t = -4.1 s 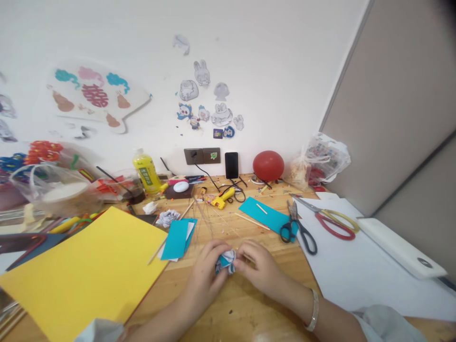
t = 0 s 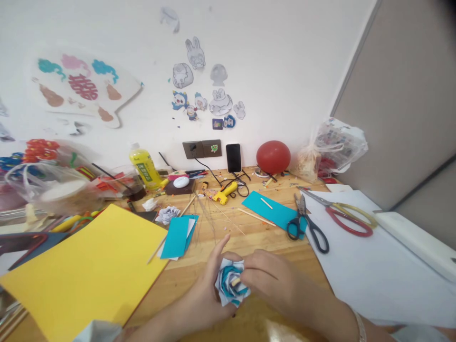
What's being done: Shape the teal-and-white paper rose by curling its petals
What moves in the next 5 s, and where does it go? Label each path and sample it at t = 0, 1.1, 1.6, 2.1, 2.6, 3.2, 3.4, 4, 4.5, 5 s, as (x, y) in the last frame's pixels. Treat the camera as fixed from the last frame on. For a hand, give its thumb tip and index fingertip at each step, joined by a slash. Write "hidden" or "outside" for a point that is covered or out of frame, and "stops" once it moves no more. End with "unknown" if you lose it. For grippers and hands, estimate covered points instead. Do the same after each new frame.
short wooden curling stick: (237, 282) hidden (244, 279) (241, 281) (239, 282) (240, 282) (239, 280) (247, 281) (247, 279) (239, 283)
left hand: (238, 299)/(227, 238) (239, 302)/(227, 237) (240, 300)/(229, 239) (239, 308)/(233, 244) (239, 306)/(231, 242) (240, 306)/(232, 243) (242, 307)/(233, 242) (239, 299)/(228, 240) (240, 292)/(227, 238) (238, 290)/(227, 236)
right hand: (247, 284)/(242, 293) (249, 285)/(240, 290) (250, 279)/(244, 289) (255, 277)/(248, 288) (255, 283)/(245, 287) (254, 281)/(245, 288) (254, 279)/(245, 288) (262, 276)/(257, 287) (260, 277)/(252, 287) (255, 286)/(244, 292)

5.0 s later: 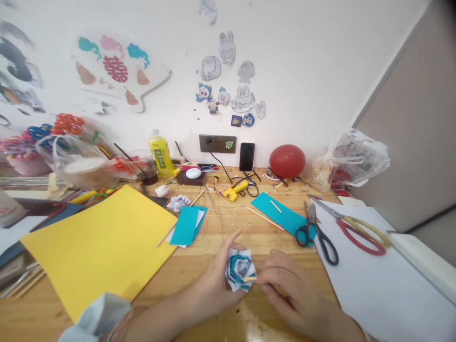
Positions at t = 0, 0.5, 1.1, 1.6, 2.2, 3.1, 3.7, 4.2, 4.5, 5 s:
teal-and-white paper rose: (241, 270) (241, 269) (242, 273) (242, 267) (242, 266) (243, 267) (241, 274) (243, 281) stops
short wooden curling stick: (251, 278) (247, 283) (247, 286) (248, 277) (244, 283) (243, 283) (255, 265) (256, 268) stops
left hand: (244, 286)/(239, 231) (244, 285)/(239, 232) (244, 288)/(242, 236) (239, 284)/(242, 233) (241, 283)/(242, 234) (244, 284)/(242, 234) (245, 286)/(242, 237) (245, 296)/(245, 242) (246, 300)/(246, 244) (246, 299)/(246, 246)
right hand: (268, 284)/(256, 288) (266, 295)/(252, 301) (265, 295)/(254, 303) (265, 286)/(253, 292) (260, 294)/(251, 299) (255, 295)/(247, 300) (271, 271)/(262, 280) (271, 273)/(264, 285) (276, 269)/(271, 280) (272, 273)/(266, 284)

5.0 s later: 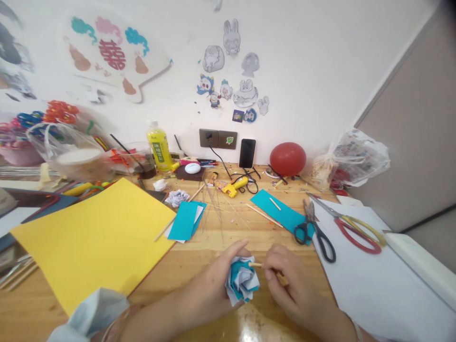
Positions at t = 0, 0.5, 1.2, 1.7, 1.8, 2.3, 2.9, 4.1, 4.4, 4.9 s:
teal-and-white paper rose: (242, 280) (238, 270) (237, 271) (238, 272) (239, 272) (238, 270) (225, 235) (223, 232) (225, 233) (228, 233)
short wooden curling stick: (258, 265) (263, 270) (258, 272) (249, 274) (250, 272) (248, 270) (270, 246) (267, 231) (258, 235) (267, 252)
left hand: (244, 295)/(245, 242) (241, 282)/(241, 234) (243, 282)/(238, 234) (243, 283)/(241, 234) (243, 285)/(241, 235) (246, 284)/(240, 231) (222, 224)/(237, 233) (216, 222)/(232, 231) (217, 221)/(230, 231) (219, 224)/(234, 228)
right hand: (271, 270)/(266, 280) (279, 273)/(272, 283) (275, 276)/(268, 287) (266, 282)/(254, 288) (265, 282)/(253, 287) (268, 280)/(255, 284) (280, 250)/(274, 253) (268, 234)/(265, 233) (263, 238)/(256, 237) (266, 235)/(264, 257)

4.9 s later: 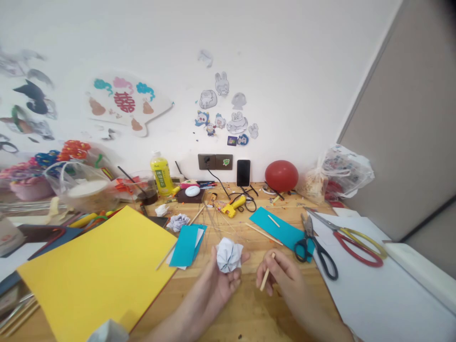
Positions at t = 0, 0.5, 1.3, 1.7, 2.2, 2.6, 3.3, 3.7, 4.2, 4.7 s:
teal-and-white paper rose: (229, 256) (229, 256) (232, 257) (237, 266) (239, 278) (238, 281) (240, 286) (240, 287) (241, 289) (240, 293)
short wooden curling stick: (267, 273) (272, 281) (261, 262) (264, 263) (259, 266) (248, 281) (251, 283) hidden hidden hidden
left hand: (220, 246)/(234, 250) (219, 246)/(235, 249) (230, 258)/(232, 243) (241, 280)/(233, 245) (244, 294)/(235, 245) (248, 299)/(235, 245) (247, 301)/(240, 249) (247, 305)/(242, 250) (248, 307)/(244, 253) (248, 313)/(246, 257)
right hand: (264, 254)/(265, 279) (261, 261)/(268, 281) (261, 267)/(251, 261) (256, 263)/(253, 268) (250, 267)/(253, 273) (254, 281)/(251, 287) (253, 283)/(254, 290) (250, 286)/(253, 296) (249, 292)/(253, 298) (249, 293)/(250, 301)

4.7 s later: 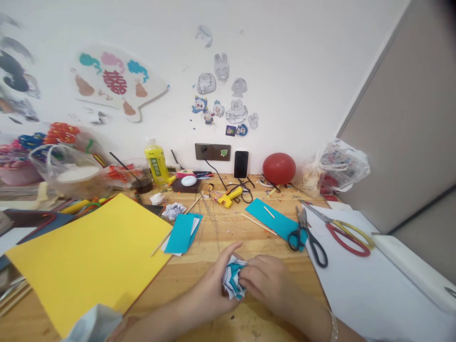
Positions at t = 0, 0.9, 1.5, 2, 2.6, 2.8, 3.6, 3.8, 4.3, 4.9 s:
short wooden curling stick: hidden hidden hidden hidden (242, 274) hidden hidden hidden (260, 257) (257, 261)
left hand: (240, 297)/(241, 245) (239, 292)/(241, 244) (240, 293)/(240, 247) (240, 290)/(239, 245) (240, 293)/(241, 247) (240, 292)/(241, 249) (242, 297)/(240, 251) (239, 290)/(238, 247) (236, 289)/(237, 260) (236, 291)/(240, 265)

